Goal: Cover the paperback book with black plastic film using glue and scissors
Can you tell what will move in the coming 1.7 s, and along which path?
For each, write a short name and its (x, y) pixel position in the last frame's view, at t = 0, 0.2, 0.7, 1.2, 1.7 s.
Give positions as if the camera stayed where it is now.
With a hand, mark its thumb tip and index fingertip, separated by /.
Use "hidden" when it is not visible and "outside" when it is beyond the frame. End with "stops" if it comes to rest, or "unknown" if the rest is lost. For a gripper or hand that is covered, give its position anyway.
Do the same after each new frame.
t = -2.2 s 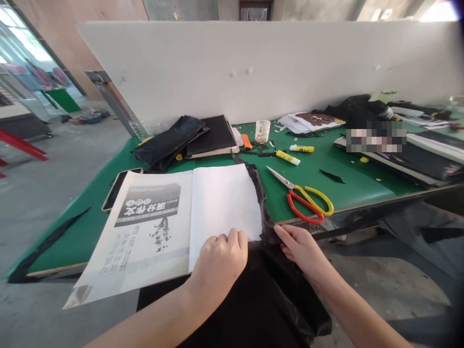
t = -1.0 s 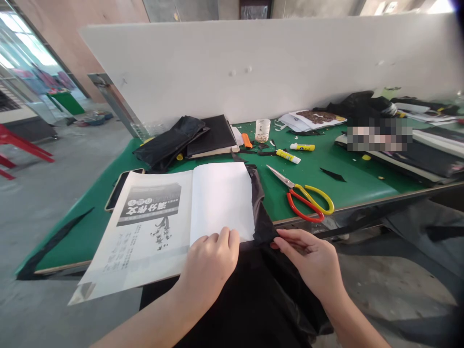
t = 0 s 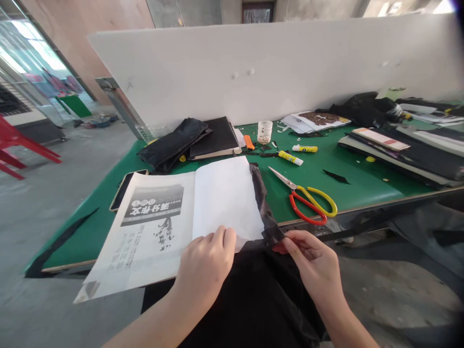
white and blue paperback book: (178, 221) (178, 221) (165, 223) (143, 229) (138, 231)
black plastic film sheet: (267, 217) (265, 216) (239, 222) (222, 225) (217, 218)
left hand: (217, 241)/(224, 253) (216, 239)/(218, 251) (175, 238)/(167, 217) (123, 281)/(96, 260) (138, 288)/(157, 267)
right hand: (285, 241)/(283, 238) (286, 238)/(284, 235) (284, 240)/(282, 238) (285, 236)/(285, 225) (184, 208)/(189, 214)

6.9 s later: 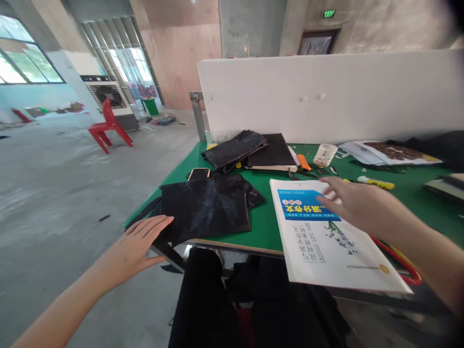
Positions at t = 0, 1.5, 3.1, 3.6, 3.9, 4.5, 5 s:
black plastic film sheet: (207, 207) (200, 181) (205, 201) (198, 203) (211, 201) stops
left hand: (166, 254)/(174, 220) (142, 149)/(143, 147) (163, 255)/(168, 246) (170, 250)/(177, 254) (225, 267)/(228, 268) (164, 225)/(170, 217) (176, 213)/(181, 207)

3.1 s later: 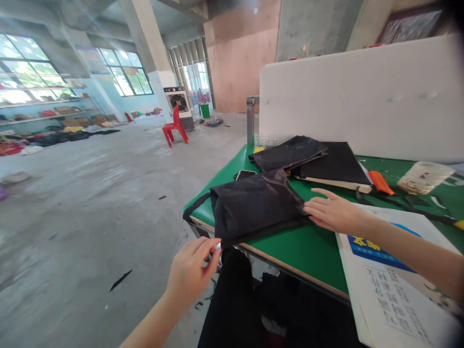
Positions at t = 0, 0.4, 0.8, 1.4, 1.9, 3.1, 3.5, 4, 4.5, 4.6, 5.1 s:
black plastic film sheet: (257, 206) (252, 207) (266, 209) stops
left hand: (216, 249)/(220, 242) (222, 246)/(225, 251) (276, 286)/(278, 288) (218, 220)/(223, 214) (227, 211)/(232, 206) (213, 220)/(224, 213) (246, 267)/(255, 246) (244, 252)/(248, 237) (229, 238)/(233, 229) (226, 235)/(232, 226) (231, 227)/(239, 225)
right hand: (311, 216)/(304, 213) (267, 231)/(260, 225) (254, 265)/(254, 245) (278, 236)/(273, 235) (286, 228)/(281, 225) (271, 240)/(269, 244) (270, 232)/(268, 233) (264, 250)/(265, 254) (262, 264)/(265, 261) (262, 270)/(264, 262) (269, 263)/(270, 266)

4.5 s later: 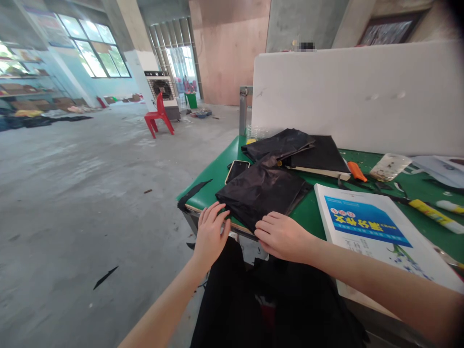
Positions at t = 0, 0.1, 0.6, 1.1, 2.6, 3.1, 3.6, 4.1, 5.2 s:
black plastic film sheet: (262, 191) (263, 191) (264, 192) (258, 194) (253, 202) (256, 203) (254, 204) (258, 205) (251, 205)
left hand: (229, 221)/(232, 212) (225, 218)/(231, 209) (230, 211)/(238, 209) (227, 225)/(236, 222) (207, 200)/(217, 201) (215, 195)/(217, 181) (238, 208)/(228, 191) (236, 203)/(229, 186) (238, 195)/(224, 181)
right hand: (261, 241)/(263, 239) (260, 247)/(262, 240) (266, 240)/(267, 243) (277, 237)/(278, 245) (311, 213)/(304, 212) (301, 181)/(300, 185) (286, 179)/(290, 184) (297, 168)/(298, 168) (264, 191)/(274, 177)

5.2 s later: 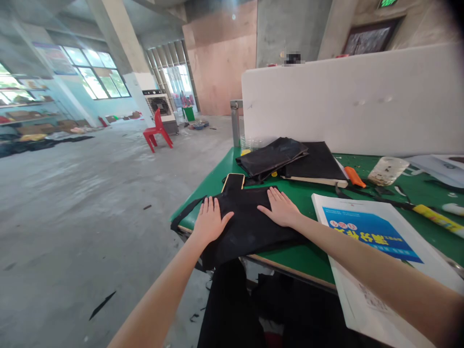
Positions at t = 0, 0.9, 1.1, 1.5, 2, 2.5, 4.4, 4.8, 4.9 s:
black plastic film sheet: (246, 222) (248, 229) (247, 232) (251, 226) (247, 227) (256, 235) (277, 265) (343, 248) (368, 236)
left hand: (231, 213)/(217, 198) (234, 280)/(241, 286) (225, 282)/(237, 294) (220, 277)/(221, 283) (217, 269)/(222, 272) (261, 279)/(267, 291) unknown
right hand: (259, 207)/(269, 190) (269, 204)/(273, 187) (268, 196)/(267, 180) (248, 293)/(234, 240) (253, 291)/(229, 254) (287, 233)/(305, 250) (317, 222)/(302, 236) (379, 189)/(366, 179) (405, 194)/(389, 185)

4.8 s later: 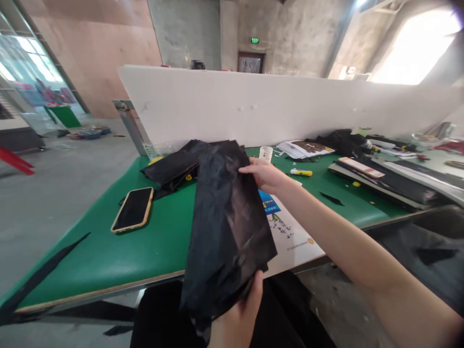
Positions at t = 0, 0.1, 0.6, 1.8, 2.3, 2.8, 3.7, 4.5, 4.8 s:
black plastic film sheet: (226, 227) (243, 209) (269, 208) (269, 208) (253, 214) (236, 220) (233, 213) stops
red and yellow scissors: (309, 220) (309, 220) (309, 220) (322, 215) (391, 198) (316, 219) (263, 241) stops
left hand: (255, 285)/(251, 276) (266, 280)/(263, 279) (204, 296)/(206, 285) (253, 245)/(258, 236) (216, 238)/(227, 233) (195, 248)/(202, 241) (216, 244)/(216, 248) stops
right hand: (239, 173)/(233, 167) (257, 171)/(252, 167) (313, 209)/(315, 203) (327, 224)/(333, 223) (370, 212)/(371, 200) (310, 233)/(315, 216) (275, 250)/(275, 228) (268, 253)/(269, 232) (269, 253)/(272, 234)

